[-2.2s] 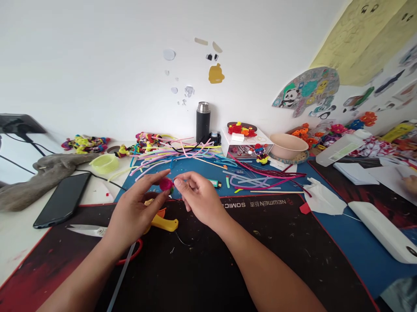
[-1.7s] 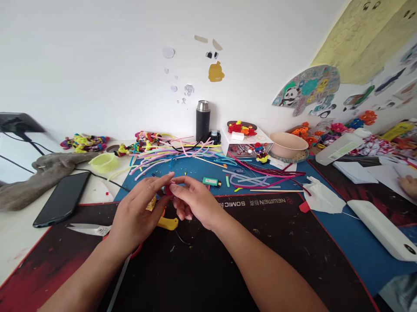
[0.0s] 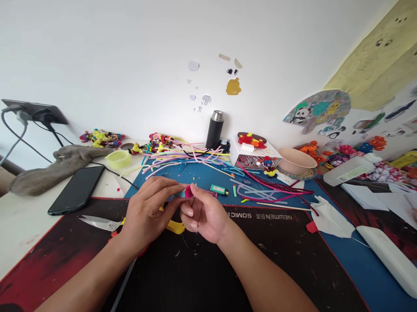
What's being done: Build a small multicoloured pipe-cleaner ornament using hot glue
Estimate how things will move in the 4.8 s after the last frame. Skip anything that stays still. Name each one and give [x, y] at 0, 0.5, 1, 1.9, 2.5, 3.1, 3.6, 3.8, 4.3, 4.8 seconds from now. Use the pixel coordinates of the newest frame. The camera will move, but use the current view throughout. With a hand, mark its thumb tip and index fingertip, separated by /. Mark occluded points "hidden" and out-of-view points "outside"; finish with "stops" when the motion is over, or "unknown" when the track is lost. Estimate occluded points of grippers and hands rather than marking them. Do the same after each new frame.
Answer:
small multicoloured pipe-cleaner ornament: [188, 192] [187, 193] [186, 191] [185, 188] [183, 188] [179, 187] [177, 188] [176, 189] [179, 194] [179, 194]
left hand: [181, 192]/[188, 190] [180, 192]/[189, 192] [181, 192]/[189, 190] [181, 192]/[186, 185] [181, 189]/[183, 182] [179, 185]/[178, 180] [179, 184]/[178, 177] [177, 184]/[176, 177] [182, 189]/[180, 182] [181, 190]/[180, 182]
right hand: [189, 182]/[189, 202] [189, 182]/[185, 197] [188, 183]/[186, 200] [190, 179]/[192, 211] [190, 180]/[188, 198] [183, 185]/[184, 195] [183, 189]/[184, 199] [188, 183]/[189, 193] [187, 186]/[188, 190] [187, 187]/[187, 190]

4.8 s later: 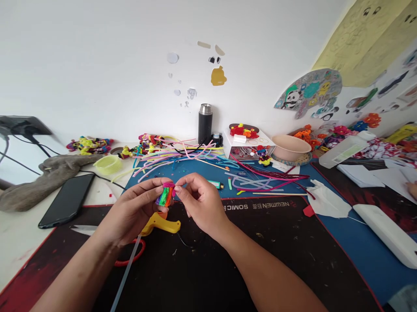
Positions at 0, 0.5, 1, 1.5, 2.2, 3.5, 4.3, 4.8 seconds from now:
left hand: [168, 189]/[168, 181] [166, 187]/[166, 180] [166, 185]/[166, 181] [172, 189]/[172, 185] [172, 190]/[174, 183] stops

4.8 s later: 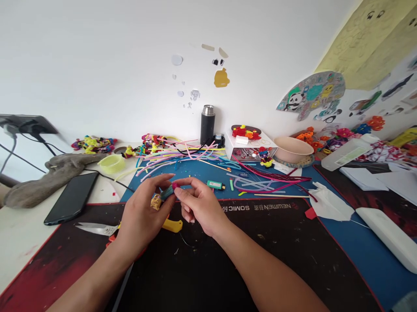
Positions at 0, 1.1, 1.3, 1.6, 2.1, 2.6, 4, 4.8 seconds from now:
left hand: [177, 193]/[175, 177] [174, 190]/[174, 183] [171, 185]/[167, 179] [169, 184]/[164, 178] [183, 192]/[179, 181] [181, 193]/[175, 184] [179, 190]/[171, 184] [174, 189]/[169, 184]
right hand: [172, 186]/[174, 187] [175, 184]/[174, 185] [180, 179]/[175, 182] [176, 183]/[176, 186] [178, 186]/[181, 192] [179, 187]/[180, 193] [178, 188]/[176, 193] [175, 190]/[173, 190]

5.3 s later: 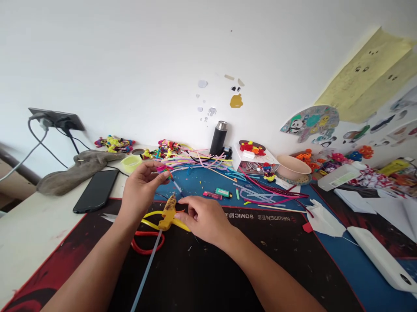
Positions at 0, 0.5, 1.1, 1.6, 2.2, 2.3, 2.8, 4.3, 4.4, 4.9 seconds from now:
small multicoloured pipe-cleaner ornament: [163, 171] [158, 169] [154, 168] [164, 174] [172, 176] [172, 177] [184, 185] [182, 181] [179, 179] [173, 176]
yellow hot glue gun: [168, 217] [171, 215] [192, 191] [208, 182] [207, 169] [203, 169] [205, 170] [211, 171] [208, 173] [202, 182]
left hand: [172, 172]/[163, 167] [166, 168]/[160, 166] [162, 166]/[157, 164] [170, 171]/[165, 169] [175, 174]/[170, 171] [175, 174]/[171, 171] [187, 182]/[183, 178] [186, 179]/[179, 178] [183, 176]/[176, 176] [178, 174]/[170, 173]
right hand: [176, 212]/[178, 203] [176, 230]/[178, 215] [188, 203]/[191, 202] [208, 185]/[209, 198] [206, 172]/[199, 179] [203, 171]/[196, 180] [201, 170]/[196, 181] [210, 170]/[199, 178] [207, 172]/[195, 181] [197, 182]/[197, 202]

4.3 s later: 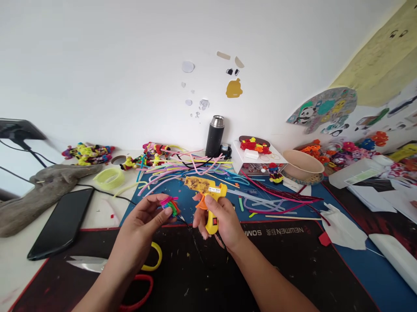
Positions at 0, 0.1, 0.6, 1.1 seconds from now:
small multicoloured pipe-cleaner ornament: [171, 206] [166, 204] [158, 201] [159, 202]
yellow hot glue gun: [208, 188] [204, 191] [196, 202] [192, 207]
left hand: [174, 206]/[167, 199] [170, 203]/[163, 198] [163, 200]/[154, 194] [167, 203]/[156, 196]
right hand: [206, 192]/[192, 199] [201, 197]/[187, 204] [189, 209]/[193, 231] [184, 215]/[190, 234]

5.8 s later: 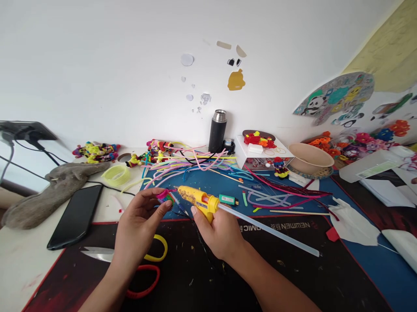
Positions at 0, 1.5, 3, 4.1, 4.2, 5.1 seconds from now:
small multicoloured pipe-cleaner ornament: [165, 198] [155, 193] [181, 211] [180, 211] stops
yellow hot glue gun: [199, 200] [193, 203] [191, 229] stops
left hand: [172, 199]/[163, 192] [159, 192]/[149, 187] [185, 210]/[181, 203] [186, 209]/[182, 202] [187, 209]/[182, 202] [183, 206]/[180, 202]
right hand: [192, 206]/[194, 214] [193, 212]/[201, 209] [189, 208]/[186, 209] [188, 210]/[183, 205] [187, 210]/[183, 204] [182, 218]/[178, 203]

